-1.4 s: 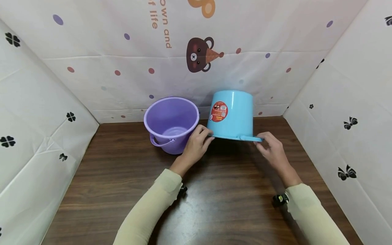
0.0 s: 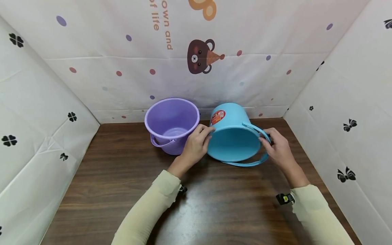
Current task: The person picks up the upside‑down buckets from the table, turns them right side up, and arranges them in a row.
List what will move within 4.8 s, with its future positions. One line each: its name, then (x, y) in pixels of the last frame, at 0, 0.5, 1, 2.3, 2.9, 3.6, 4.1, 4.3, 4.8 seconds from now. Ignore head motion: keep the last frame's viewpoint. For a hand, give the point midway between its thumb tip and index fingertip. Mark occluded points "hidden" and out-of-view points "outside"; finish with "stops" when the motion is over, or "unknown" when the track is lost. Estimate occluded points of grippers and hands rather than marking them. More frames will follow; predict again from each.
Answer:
light blue plastic bucket: (234, 133) (234, 136) (234, 136) (233, 136) (235, 137) (239, 134) (241, 128) (241, 125) (238, 128)
left hand: (215, 132) (215, 132) (215, 135) (212, 140) (212, 137) (215, 127) (216, 118) (216, 115) (215, 113)
right hand: (264, 138) (265, 135) (265, 136) (263, 145) (266, 141) (269, 126) (269, 115) (268, 112) (263, 111)

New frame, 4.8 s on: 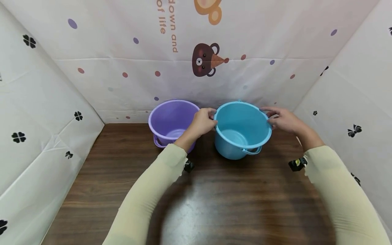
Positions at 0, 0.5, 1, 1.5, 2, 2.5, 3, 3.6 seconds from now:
left hand: (218, 116) (217, 119) (220, 119) (225, 130) (226, 135) (225, 129) (225, 124) (225, 124)
right hand: (266, 115) (264, 119) (267, 119) (268, 129) (265, 133) (263, 129) (263, 123) (263, 124)

